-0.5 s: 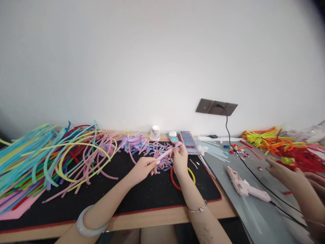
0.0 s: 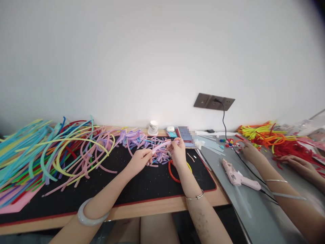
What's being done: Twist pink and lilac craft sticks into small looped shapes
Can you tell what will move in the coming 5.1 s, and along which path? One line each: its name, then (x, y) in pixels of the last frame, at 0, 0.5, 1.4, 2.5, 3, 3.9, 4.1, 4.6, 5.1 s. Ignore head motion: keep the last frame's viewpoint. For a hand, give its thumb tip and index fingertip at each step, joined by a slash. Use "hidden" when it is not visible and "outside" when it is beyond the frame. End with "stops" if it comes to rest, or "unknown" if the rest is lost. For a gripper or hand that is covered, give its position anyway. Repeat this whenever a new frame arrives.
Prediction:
bundle of lilac pipe cleaners: (161, 146) (153, 144) (151, 156) (157, 158) stops
left hand: (154, 152)/(155, 158) (145, 143)/(145, 150) (147, 145)/(141, 152) (153, 151)/(152, 152) (151, 152)/(151, 154) (148, 149)/(147, 154) (148, 149)/(147, 154) (147, 149)/(144, 157) (151, 149)/(151, 151)
right hand: (171, 141)/(176, 140) (165, 144)/(166, 142) (156, 158)/(154, 158) (152, 157)/(155, 160) (152, 157)/(154, 162) (151, 159)/(155, 161) (150, 159)/(155, 162) (150, 160)/(154, 162) (152, 161)/(155, 162)

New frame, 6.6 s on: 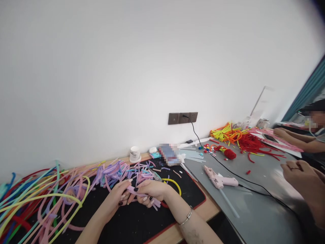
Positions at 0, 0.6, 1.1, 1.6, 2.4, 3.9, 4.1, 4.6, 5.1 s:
bundle of lilac pipe cleaners: (138, 194) (138, 187) (136, 189) (134, 187) (133, 185) (131, 179) (127, 178) (129, 199) (131, 200)
left hand: (134, 180)/(127, 192) (130, 176)/(131, 180) (133, 178)/(138, 179) (131, 176)/(135, 177) (132, 178)/(131, 185) (135, 178)/(138, 178) (132, 176)/(135, 179) (140, 183)/(138, 189) (140, 182)/(139, 192)
right hand: (134, 193)/(137, 200) (134, 188)/(136, 195) (133, 184)/(132, 193) (135, 184)/(133, 188) (139, 182)/(137, 185) (133, 187)/(137, 195) (132, 190)/(136, 195) (137, 179)/(137, 177) (140, 181)/(138, 179)

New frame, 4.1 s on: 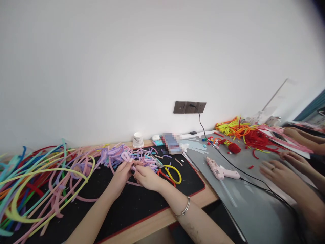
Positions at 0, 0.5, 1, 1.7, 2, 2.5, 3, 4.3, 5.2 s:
bundle of lilac pipe cleaners: (130, 161) (131, 180) (133, 181) (135, 178) (132, 178) (134, 178) (133, 182) (119, 177) (119, 175)
pink pipe cleaner: (131, 183) (131, 183) (131, 183) (131, 183) (131, 183) (131, 183) (131, 183) (136, 157) (137, 177)
left hand: (135, 159)/(137, 163) (143, 166)/(140, 172) (142, 166)/(141, 175) (144, 167)/(138, 175) (141, 166)/(136, 174) (141, 165)/(138, 175) (141, 167)/(141, 176) (122, 157)/(124, 162) (121, 153)/(125, 160)
right hand: (134, 172)/(138, 177) (140, 163)/(140, 162) (142, 165)/(140, 163) (146, 161)/(143, 158) (143, 161)/(144, 162) (142, 157)/(148, 165) (140, 161)/(145, 165) (150, 152)/(153, 153) (136, 181)/(133, 171)

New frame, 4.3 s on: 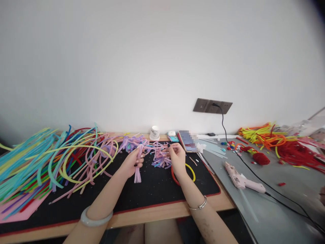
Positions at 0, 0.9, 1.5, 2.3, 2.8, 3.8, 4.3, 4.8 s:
bundle of lilac pipe cleaners: (138, 163) (140, 162) (143, 165) (143, 162) (144, 164) (143, 157) (142, 153) (146, 150)
pink pipe cleaner: (155, 148) (156, 167) (157, 157) (165, 161) (161, 155) (174, 167) (175, 167) (177, 169)
left hand: (141, 146)/(144, 151) (142, 142)/(145, 149) (147, 146)/(150, 153) stops
right hand: (169, 146)/(170, 147) (156, 170)/(152, 161) (158, 157)/(155, 157) (154, 163)/(154, 164) (159, 152)/(159, 160) stops

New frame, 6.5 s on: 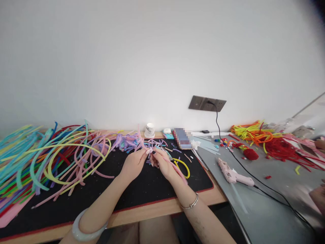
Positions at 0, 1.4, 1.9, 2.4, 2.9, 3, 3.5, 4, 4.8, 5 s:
bundle of lilac pipe cleaners: (147, 152) (149, 151) (138, 156) (119, 160) (121, 161) (121, 161) (119, 160) (114, 163) stops
pink pipe cleaner: (162, 157) (164, 152) (164, 153) (163, 152) (164, 154) (164, 154) (162, 152) stops
left hand: (148, 152)/(151, 156) (152, 154)/(151, 158) (154, 151)/(153, 158) (149, 152)/(146, 157) (150, 153)/(151, 149) (151, 153)/(152, 148) (147, 150)/(146, 155) (146, 154)/(144, 159) stops
right hand: (153, 151)/(153, 159) (166, 141)/(164, 146) (165, 142)/(163, 146) (164, 143)/(165, 145) (164, 144)/(166, 147) (165, 144)/(168, 147) (168, 141)/(168, 143) (169, 140)/(169, 142) stops

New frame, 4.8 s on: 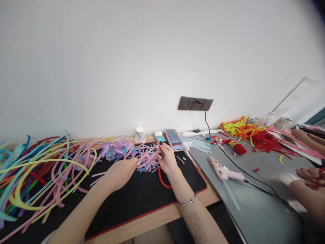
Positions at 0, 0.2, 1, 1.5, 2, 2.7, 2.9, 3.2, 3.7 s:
right hand: (159, 143)/(159, 144) (160, 143)/(159, 144) (160, 144)/(161, 150) (165, 143)/(166, 149) (165, 142)/(165, 147) (162, 144)/(164, 149) (161, 144)/(163, 150) (162, 143)/(163, 148) (163, 143)/(165, 148)

